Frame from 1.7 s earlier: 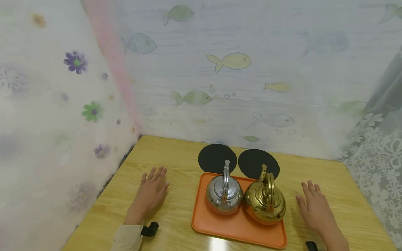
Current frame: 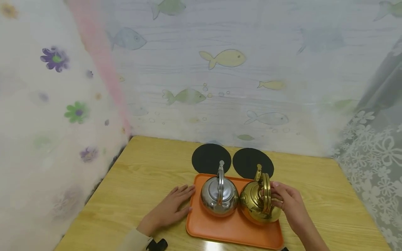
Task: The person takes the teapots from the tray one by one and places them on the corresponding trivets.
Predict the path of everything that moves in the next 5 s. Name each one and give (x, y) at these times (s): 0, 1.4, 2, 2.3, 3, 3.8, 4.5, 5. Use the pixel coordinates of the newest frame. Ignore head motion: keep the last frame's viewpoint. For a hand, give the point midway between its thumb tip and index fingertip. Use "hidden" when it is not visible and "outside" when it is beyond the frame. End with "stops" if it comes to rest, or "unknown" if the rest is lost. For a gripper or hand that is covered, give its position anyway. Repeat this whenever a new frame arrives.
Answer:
gold teapot: (260, 201) (259, 201) (259, 202) (259, 202) (260, 199) (258, 193) (259, 188) (258, 186)

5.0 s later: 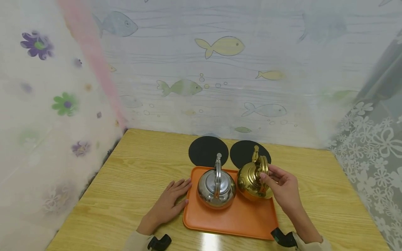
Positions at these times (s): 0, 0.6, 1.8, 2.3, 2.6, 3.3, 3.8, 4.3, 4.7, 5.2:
gold teapot: (256, 180) (254, 179) (254, 173) (254, 171) (254, 171) (254, 167) (253, 163) (252, 161) (251, 159) (252, 155)
right hand: (261, 170) (259, 168) (257, 162) (257, 159) (257, 159) (256, 154) (255, 149) (254, 145) (253, 141) (254, 138)

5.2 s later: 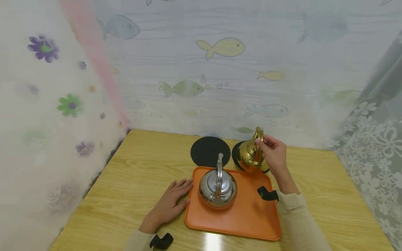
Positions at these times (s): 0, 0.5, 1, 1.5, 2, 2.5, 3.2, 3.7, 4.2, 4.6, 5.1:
right hand: (255, 138) (255, 136) (257, 136) (256, 136) (256, 136) (267, 132) (250, 151) (238, 163) (230, 171) (224, 174) (221, 174)

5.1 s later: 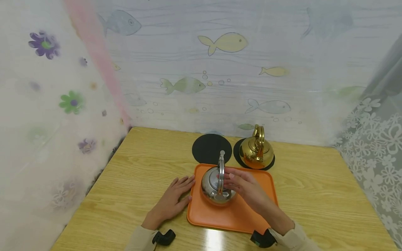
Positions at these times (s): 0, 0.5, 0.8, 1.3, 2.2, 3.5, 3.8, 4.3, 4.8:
silver teapot: (219, 185) (218, 185) (218, 185) (218, 184) (218, 184) (216, 182) (215, 180) stops
right hand: (223, 171) (219, 172) (219, 171) (216, 173) (215, 172) (214, 170) (214, 169) stops

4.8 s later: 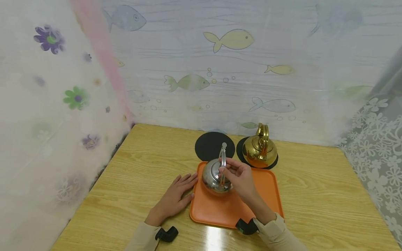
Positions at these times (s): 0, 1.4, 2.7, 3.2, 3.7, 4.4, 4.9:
silver teapot: (218, 176) (218, 173) (217, 166) (217, 163) (217, 161) (216, 158) (215, 156)
right hand: (218, 164) (218, 161) (215, 155) (216, 152) (215, 149) (214, 146) (213, 143)

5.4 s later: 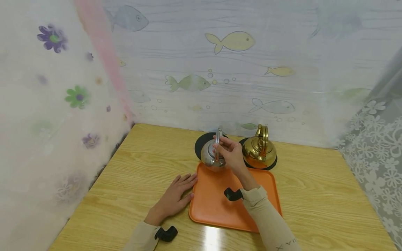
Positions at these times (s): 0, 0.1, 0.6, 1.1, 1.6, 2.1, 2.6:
right hand: (212, 140) (212, 140) (211, 138) (212, 135) (211, 133) stops

